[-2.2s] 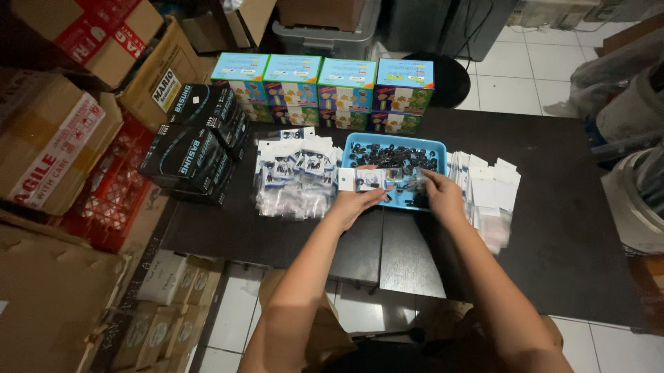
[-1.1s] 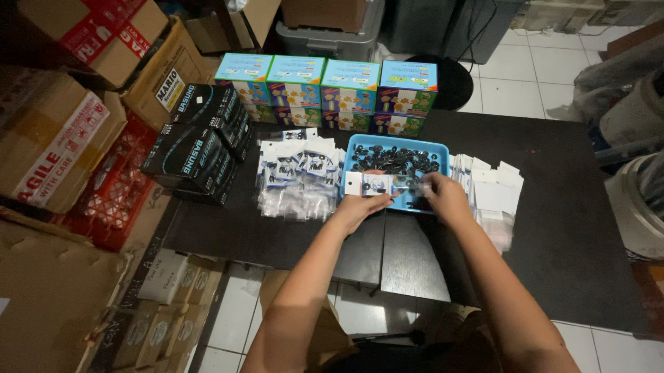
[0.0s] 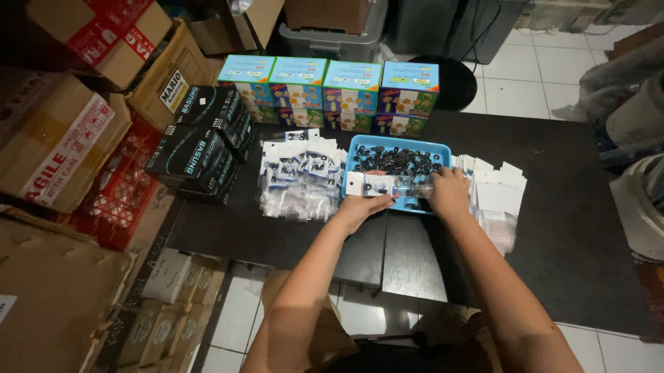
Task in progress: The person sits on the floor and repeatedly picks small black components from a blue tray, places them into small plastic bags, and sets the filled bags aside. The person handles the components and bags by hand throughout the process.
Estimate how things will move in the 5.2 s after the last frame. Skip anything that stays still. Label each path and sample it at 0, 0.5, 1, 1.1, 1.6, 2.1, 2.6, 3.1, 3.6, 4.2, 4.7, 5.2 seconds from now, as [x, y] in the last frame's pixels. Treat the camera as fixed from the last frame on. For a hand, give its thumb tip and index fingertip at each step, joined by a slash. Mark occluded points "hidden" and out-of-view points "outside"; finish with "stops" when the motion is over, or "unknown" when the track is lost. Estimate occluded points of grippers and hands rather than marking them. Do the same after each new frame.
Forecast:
clear plastic bag with white header card: [385, 185] [385, 185] [386, 184] [386, 185] [386, 188] [389, 190] [396, 195] [398, 200] [397, 202] [397, 206] [395, 204] [387, 192]
left hand: [395, 205]/[387, 179] [395, 204]/[388, 179] [395, 203]/[388, 179] [395, 203]/[388, 179] [396, 207]/[388, 182] [400, 212]/[394, 184] [406, 218]/[401, 190] [405, 204]/[405, 192] [399, 205]/[401, 194] [402, 206]/[405, 199] [399, 205]/[392, 200] [392, 201]/[386, 196]
right hand: [429, 194]/[433, 185] [429, 184]/[430, 174] [455, 168]/[459, 167] [455, 167]/[457, 165] [434, 198]/[437, 189] [427, 208]/[434, 202] [420, 203]/[436, 198] [422, 204]/[437, 208] [418, 215]/[434, 208] [408, 218]/[417, 206] [414, 215]/[416, 205] [401, 222]/[403, 216]

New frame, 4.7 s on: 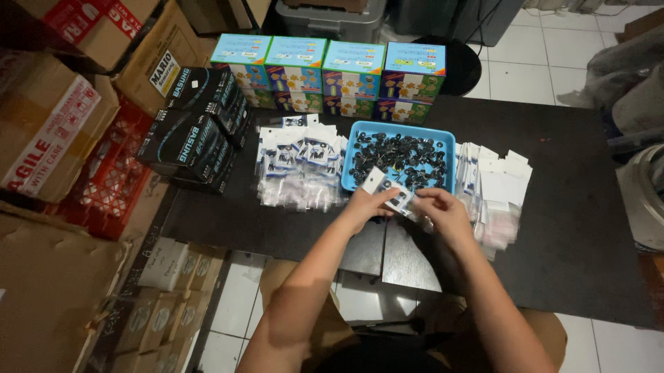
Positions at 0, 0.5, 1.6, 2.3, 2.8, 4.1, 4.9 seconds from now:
clear plastic bag with white header card: [395, 196] [387, 184] [313, 162] hidden hidden hidden hidden
clear plastic bag with white header card: hidden hidden [494, 199] [486, 206] [410, 192] [391, 190] [383, 187]
left hand: [400, 197]/[392, 192] [392, 194]/[386, 188] [319, 174]/[321, 158] [398, 199]/[402, 188] [415, 195]/[413, 199] [392, 198]/[388, 183] [390, 202]/[392, 176]
right hand: [415, 209]/[418, 198] [402, 215]/[404, 208] [481, 206]/[496, 195] [496, 207]/[499, 195] [421, 211]/[429, 198] [406, 205]/[398, 217] [407, 209]/[391, 198]

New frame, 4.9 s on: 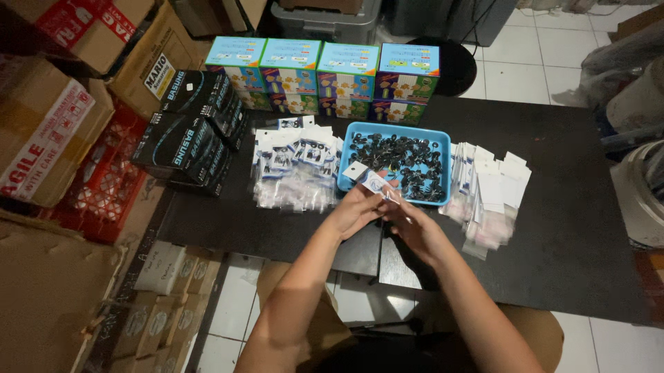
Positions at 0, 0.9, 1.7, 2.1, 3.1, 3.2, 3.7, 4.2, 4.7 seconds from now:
clear plastic bag with white header card: [379, 188] [372, 183] [365, 179] [366, 177] [377, 190] [377, 190] [381, 194] [374, 189] [363, 181]
left hand: [385, 202]/[387, 177] [376, 196]/[380, 175] [369, 192]/[371, 172] [370, 193]/[372, 168] [384, 208]/[387, 178] [384, 209]/[387, 179] [387, 213]/[393, 185] [381, 207]/[385, 178] [366, 198]/[371, 170]
right hand: [403, 209]/[386, 198] [422, 186]/[423, 174] [422, 176]/[419, 168] [422, 201]/[422, 202] [406, 223]/[403, 211] [409, 229]/[397, 207] [412, 238]/[396, 204] [411, 234]/[394, 207] [412, 197]/[417, 185]

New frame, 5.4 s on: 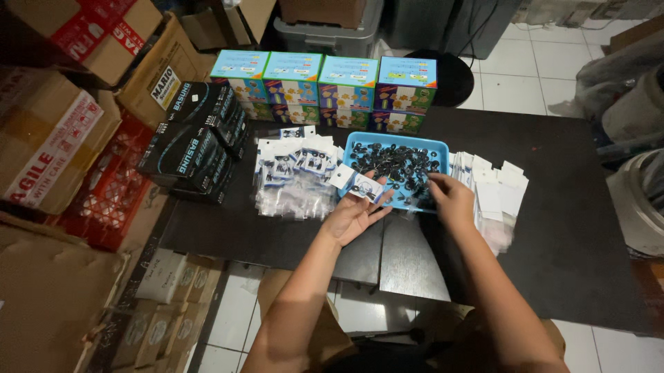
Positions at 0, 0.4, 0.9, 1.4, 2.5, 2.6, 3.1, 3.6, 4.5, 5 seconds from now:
clear plastic bag with white header card: [366, 189] [364, 187] [364, 185] [364, 184] [366, 191] [368, 195] [368, 193] [376, 197] [381, 199] [383, 200]
left hand: [370, 206]/[373, 179] [368, 202]/[371, 176] [367, 200]/[371, 175] [368, 200]/[371, 174] [368, 209]/[373, 176] [370, 213]/[376, 177] [366, 211]/[376, 176] [378, 217]/[387, 184] [387, 221]/[396, 189] [388, 220]/[397, 188]
right hand: [429, 189]/[430, 183] [429, 202]/[428, 194] [423, 199]/[442, 171] [446, 185]/[446, 176] [411, 220]/[431, 217] [414, 218]/[435, 217] [410, 230]/[439, 229] [411, 224]/[434, 230] [404, 223]/[413, 222] [409, 219]/[426, 216]

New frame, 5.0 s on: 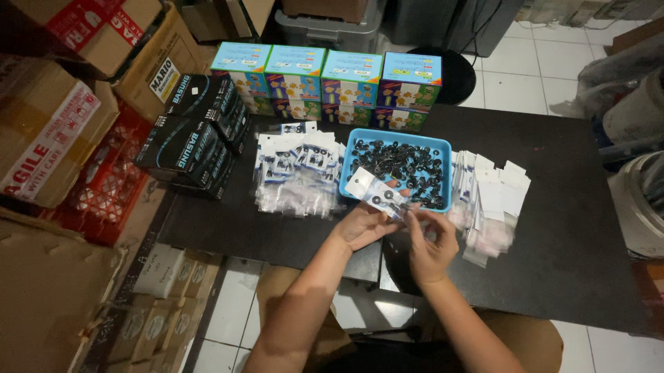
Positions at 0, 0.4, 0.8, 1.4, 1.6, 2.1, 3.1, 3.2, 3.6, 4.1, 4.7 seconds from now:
clear plastic bag with white header card: [385, 199] [380, 194] [383, 195] [382, 189] [380, 192] [380, 190] [379, 196] [373, 188] [316, 159] [312, 166] hidden
left hand: [390, 219]/[399, 187] [386, 214]/[394, 183] [390, 217]/[398, 187] [393, 199]/[402, 190] [385, 198]/[385, 196] [388, 198]/[400, 193] [384, 206]/[370, 197] [379, 201]/[369, 191] [325, 171]/[320, 153] [323, 171]/[310, 163] [324, 172]/[308, 157]
right hand: [411, 219]/[429, 216] [413, 240]/[419, 220] [405, 238]/[414, 214] [404, 239]/[411, 209] [399, 241]/[405, 209] [390, 250]/[396, 209] [392, 229]/[402, 209] [395, 233]/[404, 213] [420, 236]/[427, 219] [424, 236]/[430, 220] [487, 207]/[496, 199]

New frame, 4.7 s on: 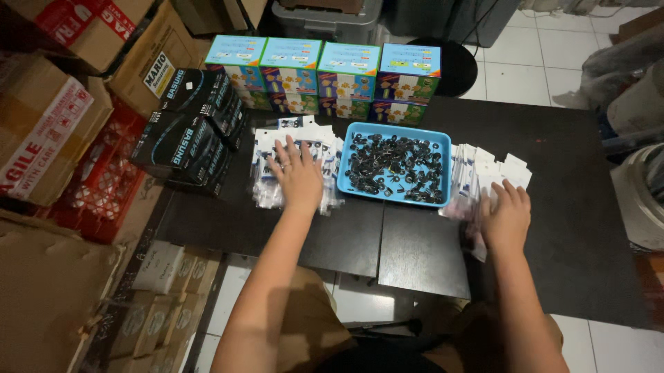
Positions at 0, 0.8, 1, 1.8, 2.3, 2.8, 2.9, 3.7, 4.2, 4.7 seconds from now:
clear plastic bag with white header card: [489, 199] [482, 205] [479, 203] [387, 196] [376, 184] [379, 187] [378, 188] [373, 188] [381, 190] [383, 191]
left hand: [320, 166]/[304, 151] [339, 172]/[320, 153] [351, 169]/[333, 149] [390, 192]/[391, 197] [378, 183]/[379, 190] [385, 185]/[381, 193] [391, 188]/[385, 194] [381, 190]/[376, 186] [388, 196]/[381, 176] [393, 210]/[388, 183]
right hand: [487, 200]/[496, 191] [494, 207]/[495, 203] [494, 205]/[493, 201] [411, 225]/[420, 211] [412, 208]/[418, 204] [394, 212]/[404, 205] [394, 209]/[405, 210] [403, 217]/[396, 200] [404, 195]/[402, 197] [410, 193]/[400, 200]

